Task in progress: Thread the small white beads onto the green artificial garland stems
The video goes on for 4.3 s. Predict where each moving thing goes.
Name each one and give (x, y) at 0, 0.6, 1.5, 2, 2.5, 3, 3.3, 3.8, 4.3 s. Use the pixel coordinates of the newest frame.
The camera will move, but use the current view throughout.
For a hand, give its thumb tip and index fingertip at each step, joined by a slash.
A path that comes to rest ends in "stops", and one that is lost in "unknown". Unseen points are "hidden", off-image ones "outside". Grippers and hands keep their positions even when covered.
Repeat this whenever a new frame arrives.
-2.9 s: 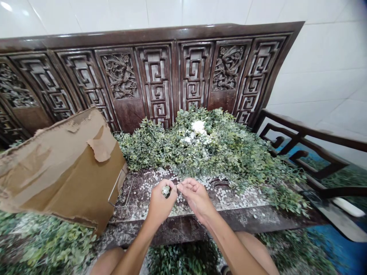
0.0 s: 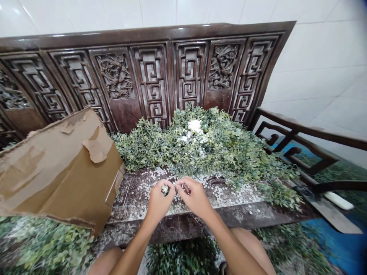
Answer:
green artificial leaf sprig: (166, 189) (165, 190) (168, 203) (169, 201) (171, 254) outside outside (151, 232) (163, 202)
left hand: (172, 187)/(174, 189) (173, 186)/(176, 188) (177, 185)/(176, 189) (179, 186)/(177, 191) (188, 221)/(180, 225) outside outside (157, 211)/(166, 204) (171, 194)/(173, 192)
right hand: (178, 185)/(175, 189) (177, 186)/(175, 190) (178, 187)/(177, 191) (180, 190)/(180, 192) (186, 225)/(181, 221) outside outside (175, 212)/(169, 214) (178, 196)/(177, 200)

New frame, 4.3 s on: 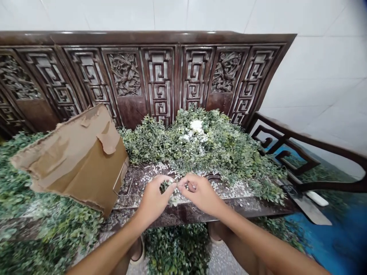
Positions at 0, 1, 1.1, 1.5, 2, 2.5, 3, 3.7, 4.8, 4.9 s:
left hand: (175, 184)/(176, 183) (174, 180)/(176, 183) (174, 181)/(176, 185) (175, 182)/(178, 186) (176, 183)/(178, 187) (176, 181)/(178, 184) (178, 181)/(179, 187) (178, 181)/(180, 187) (182, 181)/(182, 188) (182, 180)/(183, 185)
right hand: (180, 186)/(179, 189) (180, 181)/(177, 183) (180, 181)/(178, 183) (183, 183)/(180, 186) (184, 185)/(180, 188) (184, 183)/(178, 184) (182, 178)/(181, 180) (183, 180)/(181, 181) (184, 180)/(183, 183) (186, 175)/(185, 178)

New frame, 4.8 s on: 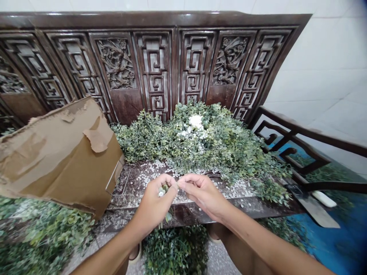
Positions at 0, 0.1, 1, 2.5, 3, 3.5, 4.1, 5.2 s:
green artificial leaf sprig: (165, 195) (165, 193) (162, 183) (167, 189) (164, 189) (163, 189) (163, 189) (166, 195)
left hand: (177, 183)/(177, 191) (177, 182)/(178, 187) (169, 179)/(166, 181) (179, 189)/(173, 190) (175, 185)/(175, 189) (174, 186)/(175, 189) stops
right hand: (179, 182)/(179, 185) (183, 176)/(181, 179) (171, 191)/(172, 188) (176, 184)/(173, 188) (177, 182)/(173, 179) (177, 182)/(174, 183) (176, 183)/(173, 184) (175, 183)/(175, 186)

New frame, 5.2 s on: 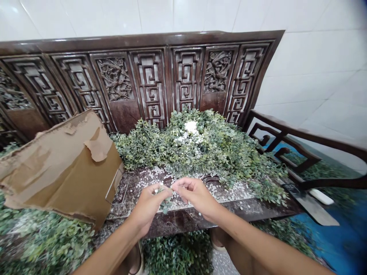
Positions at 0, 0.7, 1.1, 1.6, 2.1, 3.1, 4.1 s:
green artificial leaf sprig: (164, 199) (165, 200) (165, 202) (165, 210) (166, 215) (176, 255) hidden
left hand: (173, 191)/(171, 195) (174, 192)/(169, 197) (172, 194)/(168, 197) (175, 202)/(170, 202) (176, 206)/(172, 213) (173, 272)/(179, 257) (166, 179)/(162, 172)
right hand: (172, 187)/(172, 190) (172, 189)/(171, 191) (172, 190)/(172, 192) (177, 199)/(173, 201) (176, 204)/(172, 204) (191, 205)/(190, 188) (177, 201)/(177, 182)

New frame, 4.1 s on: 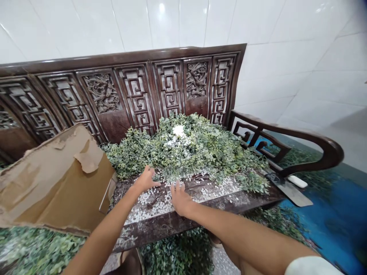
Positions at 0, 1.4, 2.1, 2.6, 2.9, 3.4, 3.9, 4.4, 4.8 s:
green artificial leaf sprig: hidden (144, 189) (153, 181) (162, 184) (163, 195) (160, 203) stops
left hand: (159, 184)/(155, 177) (141, 196)/(145, 191) (155, 182)/(159, 185) (162, 183)/(162, 182) (160, 192)/(162, 191) (160, 197)/(162, 196) (159, 195)/(161, 199) stops
right hand: (172, 203)/(171, 185) (166, 187)/(168, 187) (167, 180)/(169, 183) (168, 179)/(170, 181) (164, 188)/(164, 186) (163, 191)/(162, 189) (162, 192)/(157, 189) stops

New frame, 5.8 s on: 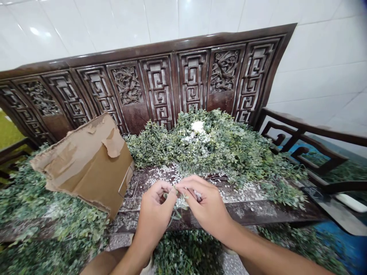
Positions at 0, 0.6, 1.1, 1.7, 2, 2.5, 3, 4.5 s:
green artificial leaf sprig: (177, 203) (178, 203) (178, 203) (177, 204) (177, 205) (176, 206) (176, 206) (169, 201)

